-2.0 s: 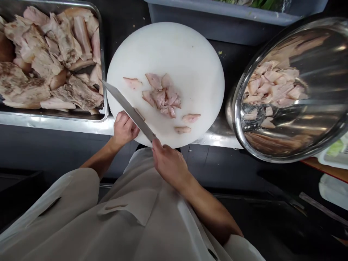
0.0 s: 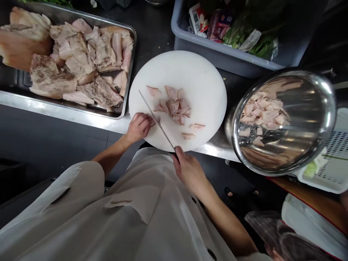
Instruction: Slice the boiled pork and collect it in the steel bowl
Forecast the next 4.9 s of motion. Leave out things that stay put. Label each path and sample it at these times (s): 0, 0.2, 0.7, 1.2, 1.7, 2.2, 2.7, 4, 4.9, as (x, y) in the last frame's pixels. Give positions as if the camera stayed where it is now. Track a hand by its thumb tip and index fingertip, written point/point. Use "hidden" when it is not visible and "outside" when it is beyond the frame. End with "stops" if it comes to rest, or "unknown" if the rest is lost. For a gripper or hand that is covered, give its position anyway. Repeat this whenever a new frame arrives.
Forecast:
steel cleaver with black handle: (159, 124) (157, 126) (152, 111) (153, 120) (160, 130) (166, 138) (161, 132) (161, 133) (207, 141)
left hand: (150, 124)/(152, 123) (151, 123)/(153, 124) (150, 127)/(155, 125) (151, 126)/(155, 125) (148, 126)/(154, 125) (149, 126)/(155, 126) (149, 125)/(154, 124) (148, 125)/(152, 124) (150, 89)/(152, 83)
right hand: (175, 158)/(174, 154) (169, 153)/(167, 147) (166, 143)/(166, 140) (168, 153)/(168, 147) (173, 157)/(172, 151) (174, 160)/(173, 155) (172, 156)/(172, 151) (174, 159)/(172, 152) (207, 162)/(206, 159)

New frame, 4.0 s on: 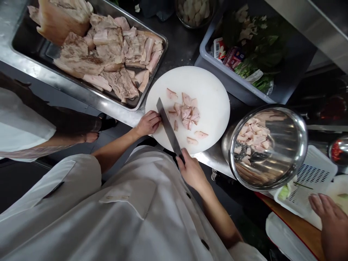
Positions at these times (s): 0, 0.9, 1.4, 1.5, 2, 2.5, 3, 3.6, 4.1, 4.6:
steel cleaver with black handle: (170, 132) (208, 148) (200, 161) (198, 164) (199, 176) (198, 149) (176, 132) (237, 162) (245, 180) (197, 125)
pile of thin pork slices: (188, 112) (188, 112) (182, 120) (177, 123) (172, 118) (179, 123) (174, 106) (253, 128) (264, 136) hidden
left hand: (159, 122)/(162, 122) (169, 91)/(172, 87) (191, 118)/(186, 120) (183, 122)/(181, 124) (204, 147)/(205, 147) (178, 129)/(181, 114) (180, 117)/(178, 105) (252, 144)/(260, 131) (269, 115)/(268, 115) (144, 89)/(148, 83)
right hand: (178, 157)/(176, 151) (206, 166)/(203, 165) (194, 178)/(191, 177) (194, 180)/(190, 178) (195, 191)/(187, 193) (192, 163)/(189, 165) (170, 145)/(172, 144) (230, 170)/(223, 169) (239, 195)/(227, 192) (195, 143)/(194, 140)

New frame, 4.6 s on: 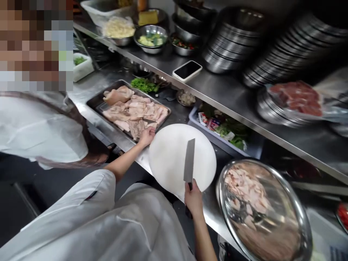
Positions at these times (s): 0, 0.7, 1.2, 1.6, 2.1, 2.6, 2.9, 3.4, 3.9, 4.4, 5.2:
steel cleaver with black handle: (189, 166) (188, 159) (189, 160) (193, 159) (201, 190) (188, 182) (196, 191) (194, 187) (193, 182) (187, 187) (184, 185)
pink pork strip: hidden hidden hidden (163, 138) (179, 162) (177, 161) (183, 162) (181, 171) stops
left hand: (153, 133)/(156, 130) (134, 107)/(135, 104) (139, 104)/(133, 105) (164, 144)/(164, 140) (174, 156)/(177, 155) (174, 163)/(179, 162) (177, 164)/(182, 163) (178, 174)/(181, 175) (180, 174)/(182, 176) stops
right hand: (186, 182)/(187, 180) (184, 174)/(187, 174) (185, 174)/(187, 175) (189, 173)/(189, 176) (195, 204)/(195, 210) (185, 198)/(184, 202) (192, 206)/(191, 209) (190, 204)/(189, 208) (189, 201)/(188, 204) (184, 203)/(183, 206) (181, 202)/(179, 201)

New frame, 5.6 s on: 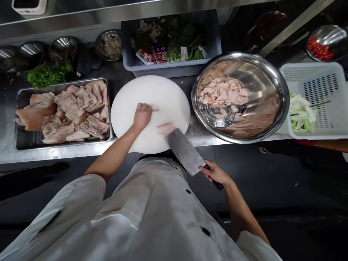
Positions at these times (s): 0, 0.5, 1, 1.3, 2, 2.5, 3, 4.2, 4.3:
steel cleaver with black handle: (188, 154) (181, 132) (178, 128) (175, 126) (176, 139) (176, 141) (177, 144) (176, 133) (181, 133)
pink pork strip: (166, 128) (165, 128) (165, 129) (165, 128) (165, 131) (164, 130) (163, 131) (168, 123) (171, 122)
pink pork slice: (154, 108) (152, 105) (152, 105) (152, 105) (152, 105) (152, 105) (152, 105) (157, 118) (161, 119)
left hand: (150, 109)/(152, 111) (162, 144)/(164, 129) (163, 144)/(165, 128) (163, 144)/(165, 128) (162, 147)/(163, 131) (161, 147)/(162, 130) (160, 147)/(161, 131) (158, 123)/(160, 115) (158, 121)/(162, 117)
right hand: (197, 167)/(200, 168) (184, 149)/(187, 151) (183, 146)/(186, 148) (180, 145)/(184, 148) (181, 153)/(184, 155) (180, 154)/(185, 157) (184, 155)/(186, 157) (179, 147)/(181, 149) (183, 147)/(185, 149)

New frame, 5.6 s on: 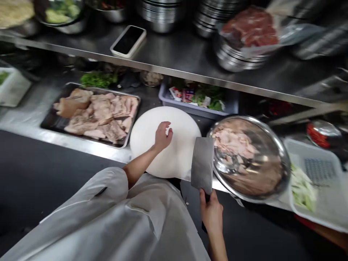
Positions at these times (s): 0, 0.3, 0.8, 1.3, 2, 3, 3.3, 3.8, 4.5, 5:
steel cleaver with black handle: (202, 169) (180, 140) (176, 133) (188, 146) (188, 165) (177, 155) (175, 164) (173, 174) (179, 170) (176, 164)
brown-skinned pork strip: hidden hidden (124, 134) (164, 134) (167, 138) (166, 147) (168, 147) (175, 150) (167, 149) (168, 148)
left hand: (169, 129)/(171, 124) (122, 135)/(124, 129) (126, 126)/(129, 121) (156, 136)/(160, 132) (164, 148)/(167, 141) (166, 150)/(168, 149) (166, 149)/(167, 150) (159, 139)/(160, 140) (165, 150)/(167, 151) (165, 151)/(168, 150)
right hand: (201, 189)/(202, 191) (182, 156)/(186, 158) (180, 151)/(183, 152) (186, 158)/(189, 161) (186, 181)/(188, 184) (176, 174)/(180, 177) (176, 181)/(179, 184) (183, 193)/(184, 193) (179, 185)/(182, 189) (177, 181)/(179, 184)

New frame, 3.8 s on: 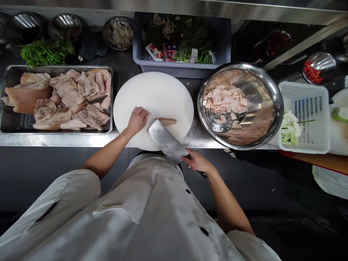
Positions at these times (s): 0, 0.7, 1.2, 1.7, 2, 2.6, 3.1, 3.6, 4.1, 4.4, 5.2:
steel cleaver with black handle: (170, 144) (175, 140) (171, 135) (168, 132) (162, 123) (178, 130) (181, 134) (174, 124) (168, 120) (171, 134) (185, 141)
brown-skinned pork strip: (167, 121) (159, 122) (159, 120) (165, 120) (171, 120) (163, 121) stops
small pork end slice: (142, 111) (139, 104) stops
thin brown-edged pork slice: hidden hidden hidden hidden (151, 115) (143, 102) stops
left hand: (148, 113)/(149, 115) (157, 123)/(159, 124) (157, 124)/(159, 123) (156, 123)/(158, 122) (151, 118)/(154, 119) (158, 125)/(162, 124) (159, 124)/(163, 123) (159, 125)/(164, 123) (159, 124)/(160, 124) (158, 123)/(159, 124) (150, 115)/(154, 114)
right hand: (182, 159)/(184, 158) (177, 153)/(181, 156) (174, 150)/(177, 153) (172, 148)/(174, 150) (165, 139)/(167, 140) (179, 146)/(183, 148) (184, 150)/(187, 151) (179, 141)/(183, 143) (174, 138)/(176, 140) (175, 148)/(177, 149) (194, 157)/(196, 158)

